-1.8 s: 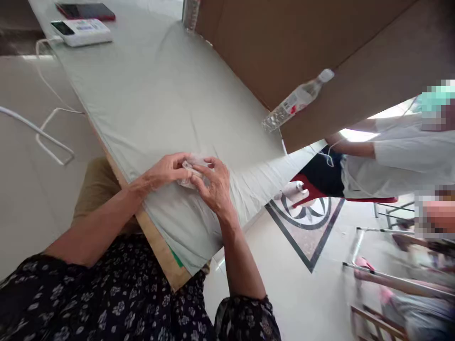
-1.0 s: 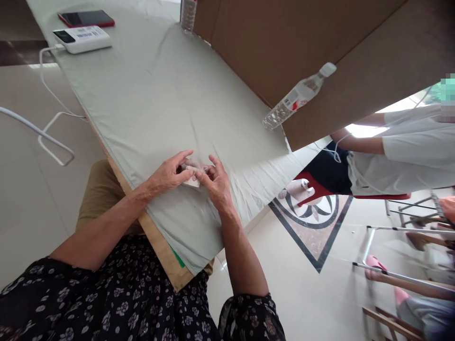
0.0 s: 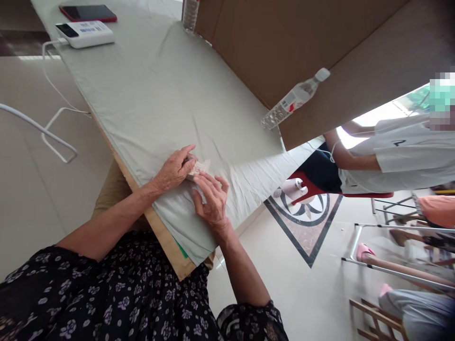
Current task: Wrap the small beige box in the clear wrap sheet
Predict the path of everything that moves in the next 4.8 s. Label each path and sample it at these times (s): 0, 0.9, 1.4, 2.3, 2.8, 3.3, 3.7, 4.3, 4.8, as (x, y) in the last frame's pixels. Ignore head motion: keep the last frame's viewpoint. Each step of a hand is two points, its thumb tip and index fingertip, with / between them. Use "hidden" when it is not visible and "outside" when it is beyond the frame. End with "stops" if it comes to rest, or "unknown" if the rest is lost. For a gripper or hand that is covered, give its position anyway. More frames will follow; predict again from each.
clear bubble wrap sheet: (199, 170) (194, 170) (194, 170) (194, 170) (194, 169) (199, 170) (206, 160) (203, 162) (198, 169)
left hand: (194, 162)/(197, 146) (181, 149)/(182, 140) (184, 153)/(187, 145) (187, 156)/(189, 150) (192, 161)/(195, 151) (192, 164)/(196, 152) (196, 170)/(199, 151) (198, 165)/(201, 153) (194, 164)/(204, 154)
right hand: (194, 190)/(189, 179) (225, 177)/(225, 170) (223, 177)/(220, 173) (220, 174)/(217, 172) (202, 168)/(198, 167) (211, 154)/(206, 156) (221, 132)/(216, 135) (219, 157)/(217, 159) (197, 157)/(206, 165)

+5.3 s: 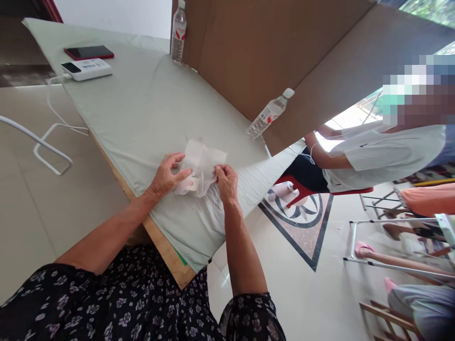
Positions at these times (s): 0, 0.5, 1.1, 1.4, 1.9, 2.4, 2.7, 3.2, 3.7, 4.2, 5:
small beige box: (188, 185) (188, 185) (188, 185) (188, 185) (188, 185) (188, 185) (188, 185) (198, 178) (195, 186) (241, 179) (243, 178)
clear bubble wrap sheet: (200, 169) (196, 172) (196, 174) (195, 171) (197, 174) (196, 179) (198, 176) (197, 177) stops
left hand: (190, 172)/(186, 157) (169, 162)/(167, 166) (184, 147)/(184, 151) (176, 143)/(175, 142) (178, 185)/(184, 172) (181, 199)/(185, 166) (184, 196)/(190, 163) (185, 200)/(187, 167) (184, 200)/(188, 168) (186, 197)/(188, 172) (197, 180)/(199, 167)
right hand: (217, 167)/(215, 172) (221, 167)/(220, 167) (220, 157)/(220, 165) (226, 158)/(226, 160) (202, 203)/(196, 194) (215, 174)/(224, 166) (220, 169)/(224, 157) (195, 182)/(195, 168) (193, 190)/(193, 176) (235, 181)/(243, 168) (202, 150)/(203, 139)

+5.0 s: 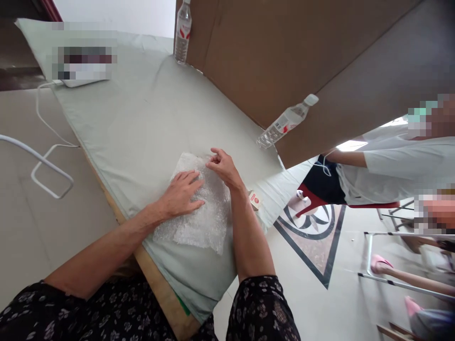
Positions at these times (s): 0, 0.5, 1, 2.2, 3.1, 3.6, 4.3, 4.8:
small beige box: (254, 200) (254, 200) (254, 200) (244, 196) (196, 203) (196, 205) stops
clear bubble wrap sheet: (196, 202) (195, 205) (197, 204) (196, 205) (196, 205) (196, 205) (200, 191) (202, 193)
left hand: (200, 199)/(203, 183) (204, 162)/(204, 147) (205, 161)/(205, 161) (180, 215)/(188, 185) (175, 212)/(187, 185) (169, 251)/(182, 223) (195, 206)/(190, 205) (196, 202)/(190, 206)
right hand: (206, 163)/(207, 150) (209, 163)/(209, 147) (208, 162)/(207, 148) (236, 197)/(242, 182) (190, 210)/(186, 193) (198, 249)/(193, 239) (206, 204)/(207, 206) (206, 204)/(206, 207)

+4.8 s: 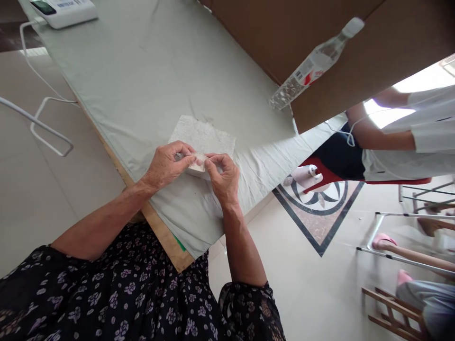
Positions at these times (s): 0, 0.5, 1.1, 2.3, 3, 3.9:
small beige box: (198, 165) (198, 168) (183, 163) (200, 168) (207, 169) (199, 166)
clear bubble wrap sheet: (202, 147) (203, 148) (201, 148) (213, 151) (211, 152) (204, 149)
left hand: (197, 157)/(191, 162) (200, 158)/(195, 162) (170, 158)/(173, 149) (190, 169)/(196, 172) (193, 170)/(200, 169) (197, 172)/(203, 147)
right hand: (207, 159)/(207, 164) (214, 164)/(211, 162) (190, 168)/(187, 161) (202, 176)/(198, 154) (214, 166)/(237, 150) (205, 171)/(202, 147)

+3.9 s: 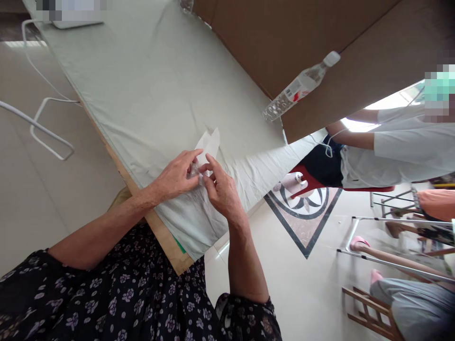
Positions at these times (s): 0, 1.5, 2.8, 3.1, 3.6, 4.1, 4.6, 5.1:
small beige box: (199, 170) (197, 168) (194, 173) (191, 175) (191, 172) (191, 170) (191, 167) (191, 165)
clear bubble wrap sheet: (205, 154) (205, 157) (196, 166) (194, 168) (194, 165) (192, 169) (193, 167) (192, 165)
left hand: (197, 176)/(204, 153) (196, 171)/(196, 155) (196, 174)/(203, 160) (195, 173)/(200, 156) (194, 168)/(194, 148) (192, 157)/(195, 152) (188, 163)/(191, 147) (188, 161)/(190, 146)
right hand: (206, 176)/(204, 152) (204, 158)/(200, 161) (198, 170)/(199, 163) (201, 165)/(199, 162) (200, 146)/(201, 149) (191, 174)/(188, 171) (195, 175)/(198, 153) (189, 173)/(195, 151)

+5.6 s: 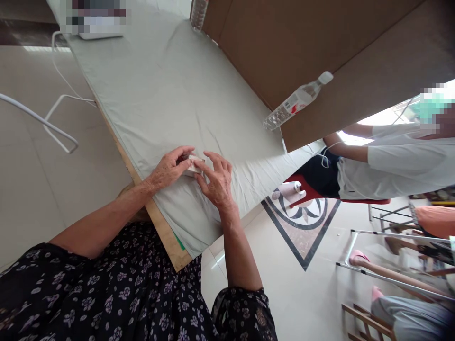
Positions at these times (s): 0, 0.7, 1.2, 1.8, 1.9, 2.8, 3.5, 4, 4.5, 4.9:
small beige box: (194, 166) (194, 164) (197, 164) (198, 164) (202, 160) (195, 173) (204, 177) stops
clear bubble wrap sheet: (195, 166) (195, 164) (196, 165) (199, 163) (204, 157) (203, 161) (212, 161) stops
left hand: (193, 162)/(195, 150) (187, 172)/(191, 141) (189, 173)/(193, 143) (190, 171)/(198, 142) (193, 166)/(204, 139) (195, 157)/(193, 152) (202, 160)/(192, 157) (185, 154)/(179, 160) (192, 156)/(194, 151) (192, 170)/(197, 143)
right hand: (195, 174)/(190, 164) (189, 176)/(204, 144) (198, 169)/(204, 152) (208, 148)/(203, 151) (213, 143)/(208, 147) (241, 132)/(238, 135) (228, 166)/(226, 163) (233, 173)/(238, 165) (234, 176)/(248, 162) (212, 185)/(212, 170)

